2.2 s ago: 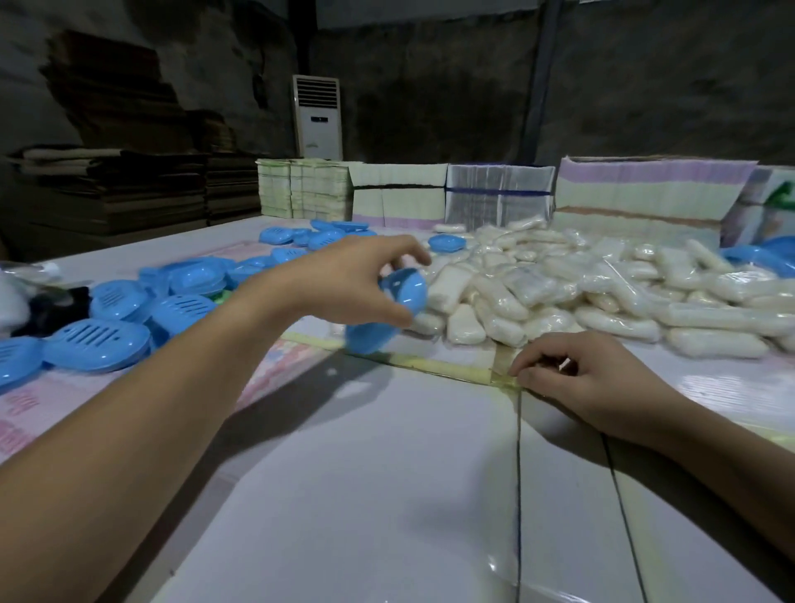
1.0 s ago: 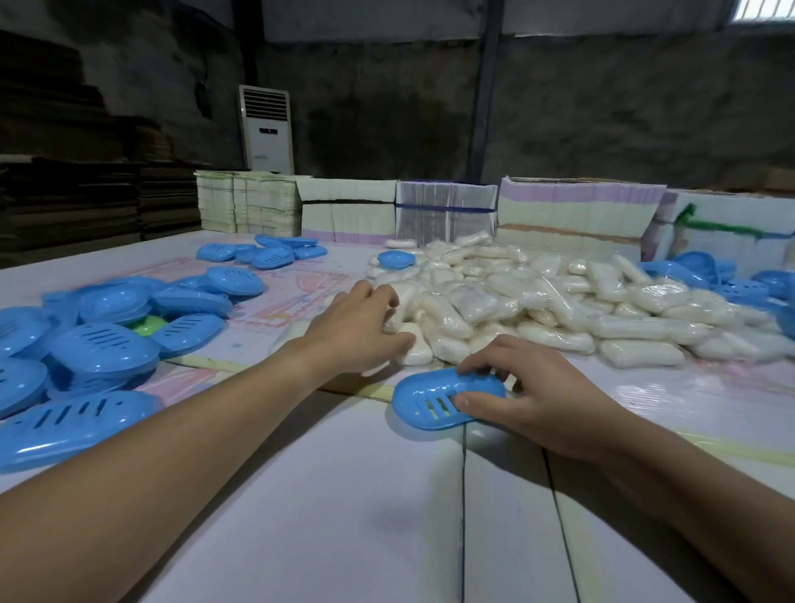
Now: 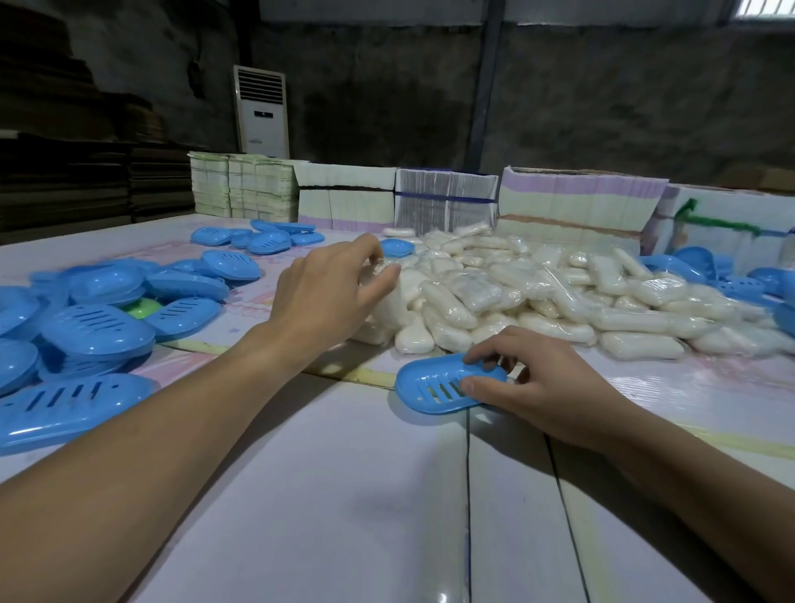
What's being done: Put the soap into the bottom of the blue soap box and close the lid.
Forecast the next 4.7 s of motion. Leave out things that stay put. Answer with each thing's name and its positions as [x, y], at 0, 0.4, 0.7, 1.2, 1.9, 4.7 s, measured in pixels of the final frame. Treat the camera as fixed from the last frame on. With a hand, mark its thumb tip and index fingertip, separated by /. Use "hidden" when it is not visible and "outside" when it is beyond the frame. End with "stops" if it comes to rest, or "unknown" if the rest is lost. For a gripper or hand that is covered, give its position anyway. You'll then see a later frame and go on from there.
blue slotted soap box bottom: [450, 383] [451, 381] [453, 383] [475, 387] [479, 394] [542, 414]
wrapped white soap bar: [388, 301] [408, 308] [459, 335] [458, 372] [483, 385] [541, 398]
left hand: [394, 260]/[375, 263] [408, 261]/[385, 271] [435, 282]/[420, 294] [420, 374]/[411, 369] [445, 395]/[447, 386] [498, 432]/[491, 386]
right hand: [461, 383]/[462, 366] [464, 379]/[464, 363] [466, 391]/[466, 343] [471, 387]/[464, 336] [467, 405]/[461, 370] [593, 264]/[597, 250]

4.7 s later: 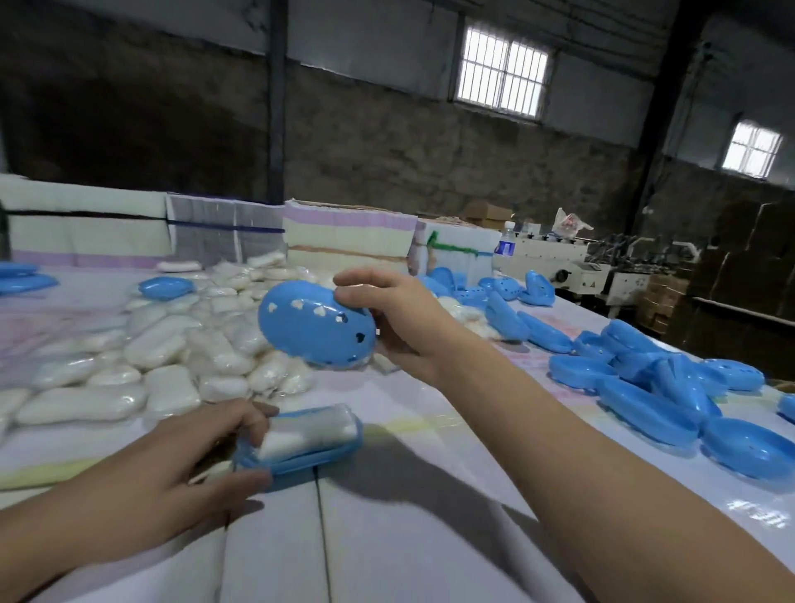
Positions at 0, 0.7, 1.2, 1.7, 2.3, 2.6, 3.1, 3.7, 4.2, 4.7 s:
blue slotted soap box bottom: [299, 450] [292, 456] [287, 469] [282, 472] hidden hidden hidden hidden hidden [279, 450]
wrapped white soap bar: [304, 431] [292, 444] hidden hidden hidden hidden hidden hidden hidden hidden
blue lid with heart holes: [317, 324] [286, 411] [288, 434] [282, 435] [276, 429] [274, 435] [278, 436] [279, 440] [281, 441] [265, 428]
left hand: [259, 482]/[260, 431] [258, 465]/[270, 367] [274, 483]/[271, 395] [277, 491]/[283, 395] [262, 471]/[278, 395] [265, 476]/[280, 399] [273, 475]/[285, 395] [276, 473]/[303, 398] [280, 479]/[302, 396] [275, 443]/[298, 381]
right hand: [333, 300]/[330, 288] [304, 358]/[289, 370] [298, 364]/[300, 393] [307, 465]/[271, 388] [295, 468]/[271, 387] [287, 449]/[270, 392] [302, 447]/[285, 395] [316, 470]/[290, 408] [322, 470]/[284, 408] [303, 460]/[277, 403]

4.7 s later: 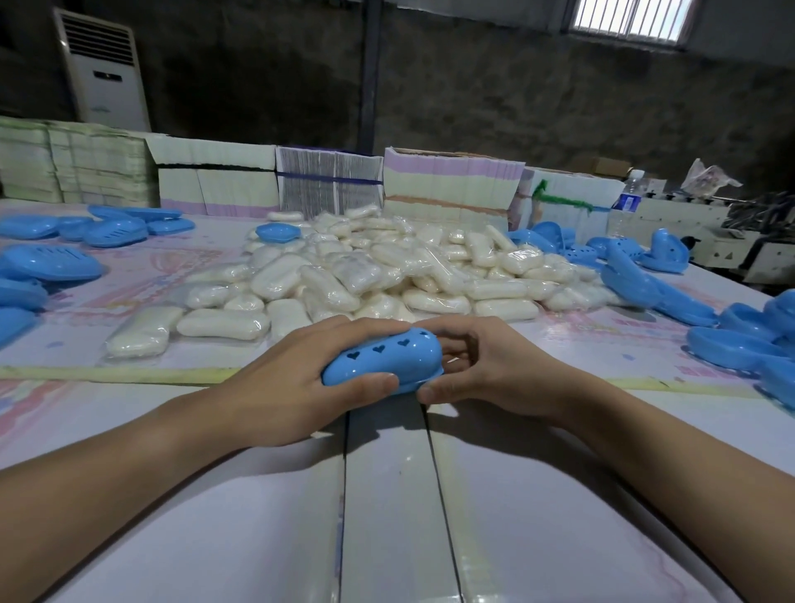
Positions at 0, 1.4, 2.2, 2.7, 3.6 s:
blue slotted soap box bottom: [395, 383] [391, 365] [390, 374] [389, 367] [384, 357]
blue lid with heart holes: [383, 361] [374, 341] [377, 350] [377, 347] [379, 329]
left hand: [396, 374]/[415, 318] [398, 347]/[409, 270] [398, 353]/[413, 272] [382, 398]/[400, 300] [375, 381]/[372, 333]
right hand: [417, 396]/[392, 338] [408, 334]/[385, 330] [408, 339]/[383, 319] [408, 380]/[394, 318] [410, 361]/[404, 316]

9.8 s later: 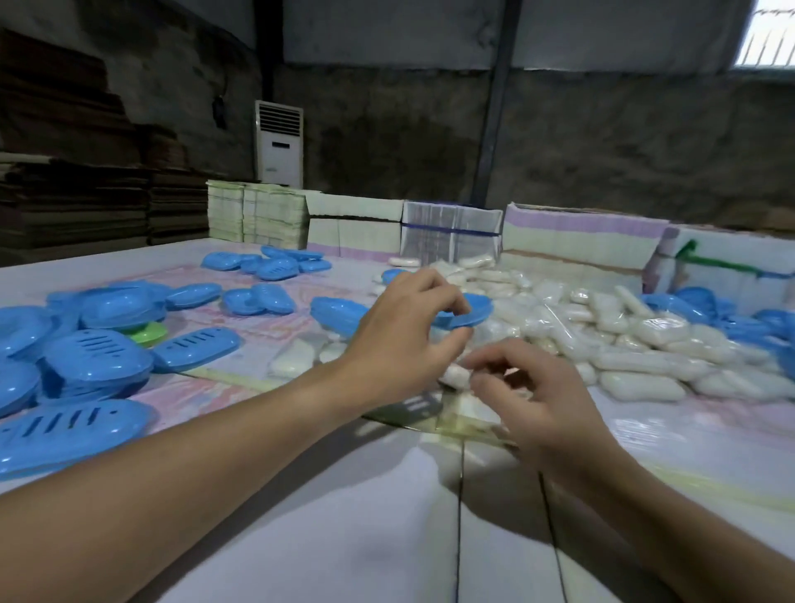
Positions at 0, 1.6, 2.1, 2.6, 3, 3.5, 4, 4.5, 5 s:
blue slotted soap box bottom: [447, 310] [515, 436] hidden hidden hidden hidden [520, 429] [531, 433] [519, 436]
blue slotted soap box bottom: [340, 316] [361, 320] stops
wrapped white soap bar: hidden [754, 387] [754, 387] [754, 387] [754, 387] [753, 385] [753, 384] [674, 368] [521, 419]
left hand: [470, 326]/[465, 323] [484, 444]/[487, 420] unknown
right hand: [473, 376]/[461, 369] outside outside unknown

